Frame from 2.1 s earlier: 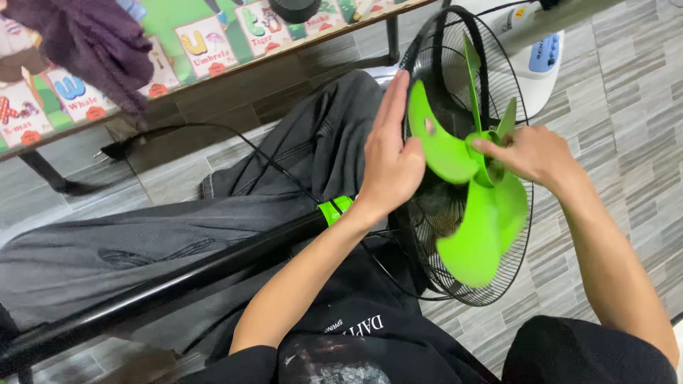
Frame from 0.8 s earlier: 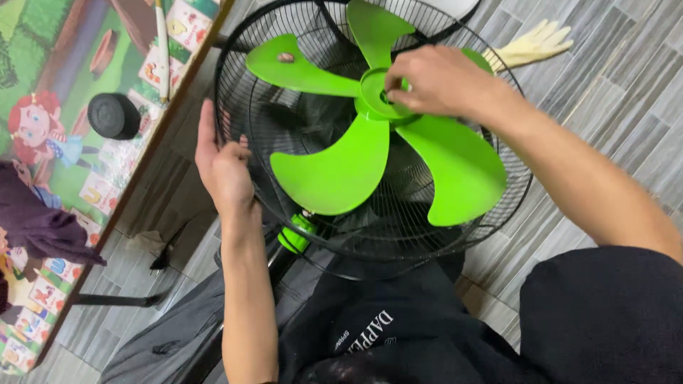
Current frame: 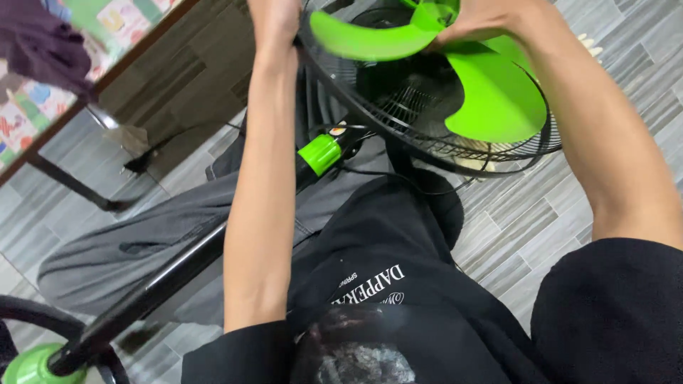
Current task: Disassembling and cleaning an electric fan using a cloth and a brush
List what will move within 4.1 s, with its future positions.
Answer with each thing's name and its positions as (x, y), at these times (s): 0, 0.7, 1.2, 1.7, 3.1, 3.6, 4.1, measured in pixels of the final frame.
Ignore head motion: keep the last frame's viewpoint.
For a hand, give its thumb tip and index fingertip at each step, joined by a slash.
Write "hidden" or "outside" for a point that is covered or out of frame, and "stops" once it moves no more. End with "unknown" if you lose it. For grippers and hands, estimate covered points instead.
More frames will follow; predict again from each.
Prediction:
black and green stand fan: (357, 123) (370, 116) (373, 119) (363, 121) (349, 141) (366, 141) (371, 139)
green fan blade: (440, 21) (445, 11) (436, 18) (423, 56) stops
black plastic guard ring: (427, 75) (408, 70) (352, 72) (346, 62) (682, 31) hidden hidden
left hand: (270, 22)/outside (260, 43)/(251, 3) (283, 9)/outside (313, 13)/outside (428, 174)/(421, 176) (457, 170)/(459, 167) (455, 167)/(460, 150)
right hand: (431, 51)/(443, 22) (453, 31)/outside (441, 46)/outside (472, 36)/outside outside unknown

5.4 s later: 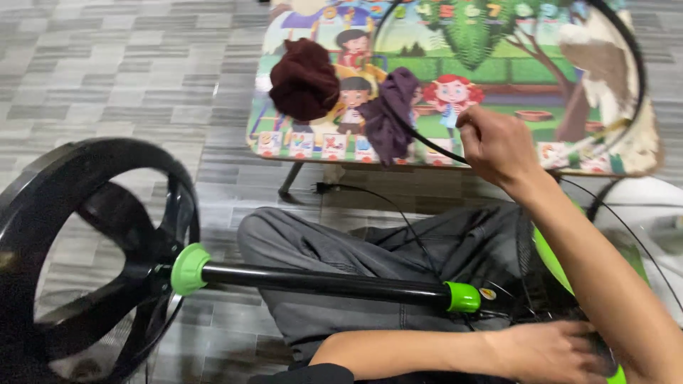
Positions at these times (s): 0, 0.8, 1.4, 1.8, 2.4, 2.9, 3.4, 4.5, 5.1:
black and green stand fan: (496, 301) (492, 292) (487, 294) (487, 294) (487, 294) (487, 294) (487, 294) (503, 283) (491, 289)
green fan blade: (576, 261) (576, 261) (576, 261) (576, 261) (576, 261) (576, 261) (576, 261) (614, 281) (604, 279)
black plastic guard ring: (510, 64) (487, 82) stops
white wipe: (333, 174) (333, 174) (333, 174) (355, 177) (407, 186) (343, 118) (344, 103) stops
white wipe: hidden (469, 147) (490, 114) (472, 143) (471, 119) (360, 116) stops
left hand: (576, 376)/(597, 373) (577, 355)/(587, 353) (357, 200)/(357, 190) (345, 189)/(340, 181) (386, 211)/(391, 204) (333, 143)/(333, 128) (451, 242)/(449, 234) (493, 260)/(502, 206) (486, 270)/(486, 212)
right hand: (465, 127)/(459, 122) (479, 131)/(486, 139) (493, 112)/(506, 112) (474, 147)/(481, 143) (470, 126)/(482, 125) (364, 154)/(358, 131) (662, 256)/(670, 234) (564, 310)/(595, 269) (564, 297)/(581, 258)

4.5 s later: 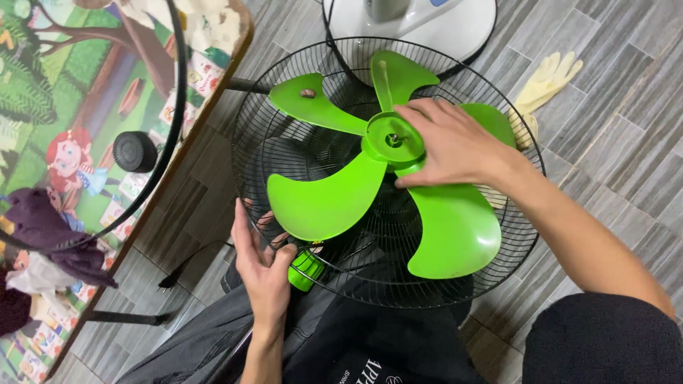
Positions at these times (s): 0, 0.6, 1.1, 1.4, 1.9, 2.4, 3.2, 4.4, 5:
green fan blade: (393, 141) (388, 143) (396, 143) (396, 149) (403, 140) (395, 119) (394, 117) (402, 125) (397, 124)
left hand: (290, 251)/(242, 202) (300, 256)/(249, 208) (303, 257)/(257, 209) (304, 255)/(257, 208) (309, 254)/(263, 208) (317, 227)/(262, 185) (314, 221)/(260, 184) (287, 217)/(271, 178) (287, 218)/(269, 181)
right hand: (401, 188)/(398, 106) (396, 169)/(381, 108) (406, 172)/(385, 110) (425, 171)/(377, 118) (430, 162)/(394, 106) (396, 147)/(414, 76) (403, 91)/(418, 43) (417, 91)/(429, 67) (408, 132)/(413, 67)

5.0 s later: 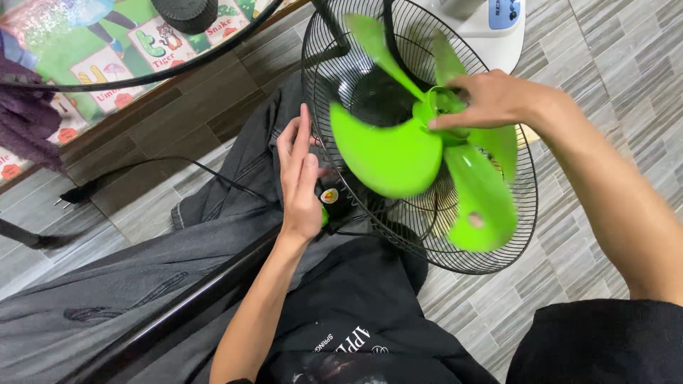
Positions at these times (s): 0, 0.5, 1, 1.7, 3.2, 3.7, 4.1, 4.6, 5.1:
black and green stand fan: (347, 199) (345, 200) (334, 196) (318, 193) (323, 197) (340, 199) (353, 193) (362, 188) (367, 186)
green fan blade: (443, 115) (438, 115) (437, 115) (431, 115) (438, 116) (447, 108) (447, 105) (450, 103) (455, 104)
left hand: (314, 156)/(307, 111) (320, 158)/(308, 113) (360, 169)/(315, 103) (364, 167)/(312, 104) (355, 167)/(311, 111) (349, 159)/(310, 105) (334, 154)/(302, 107) (339, 163)/(308, 113) (362, 171)/(317, 117)
right hand: (440, 131)/(451, 83) (443, 138)/(442, 77) (447, 141)/(437, 84) (457, 132)/(442, 81) (439, 76)/(489, 118) (465, 83)/(490, 132) (456, 82)/(486, 123) (454, 87)/(454, 94) (483, 82)/(479, 77)

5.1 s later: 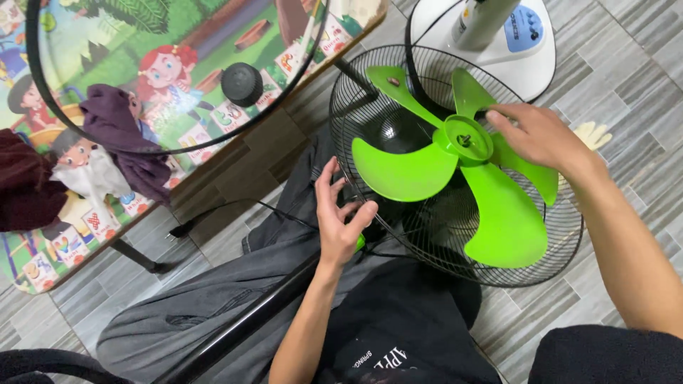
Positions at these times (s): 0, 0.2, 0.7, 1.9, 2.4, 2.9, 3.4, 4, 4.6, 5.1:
black and green stand fan: (379, 219) (386, 213) (388, 220) (376, 227) (377, 221) (374, 226) (373, 225) (365, 243) (360, 236) (360, 236)
black plastic guard ring: (176, 43) (176, 43) (176, 43) (176, 43) (176, 43) (176, 43) (176, 43) (176, 43) (176, 43) outside
purple cloth: (123, 139) (123, 139) (123, 139) (123, 139) (123, 139) (123, 139) (123, 139) (123, 139) (123, 139) (101, 130)
left hand: (373, 207)/(336, 161) (378, 209)/(342, 162) (360, 214)/(329, 166) (363, 275)/(332, 232) (354, 259)/(335, 244) (345, 260)/(324, 250) (343, 259)/(324, 247) (355, 275)/(328, 232) (157, 169)/(157, 169) (47, 150)/(44, 149)
right hand: (495, 116)/(497, 107) (527, 125)/(527, 114) (553, 182)/(566, 140) (521, 166)/(522, 132) unknown

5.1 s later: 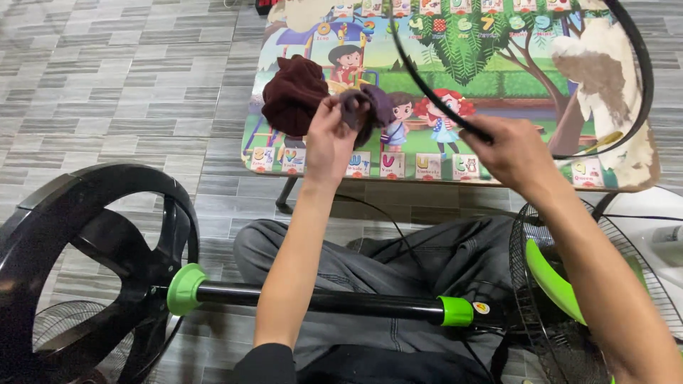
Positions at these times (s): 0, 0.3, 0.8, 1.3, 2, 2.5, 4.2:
black plastic guard ring: (520, 59) (531, 59) (470, 91) (470, 91) (470, 91) (470, 91) hidden
purple cloth: (365, 110) (380, 94) (389, 81) (489, 133) (569, 176) (595, 161) hidden
maroon cloth: (293, 96) (293, 96) (293, 96) (293, 96) (293, 96) (317, 83) hidden
white wipe: (340, 134) (340, 134) (340, 134) (340, 134) (365, 187) (360, 116) hidden
left hand: (338, 102)/(340, 101) (337, 56)/(345, 48) (363, 28)/(379, 38) (356, 233)/(348, 227) (347, 195)/(357, 190) (340, 107)/(328, 84) unknown
right hand: (467, 142)/(462, 128) (470, 153)/(463, 135) (420, 129)/(469, 56) (509, 79)/(503, 81) (610, 139)/(603, 130) (640, 135)/(627, 129) (427, 145)/(414, 122)

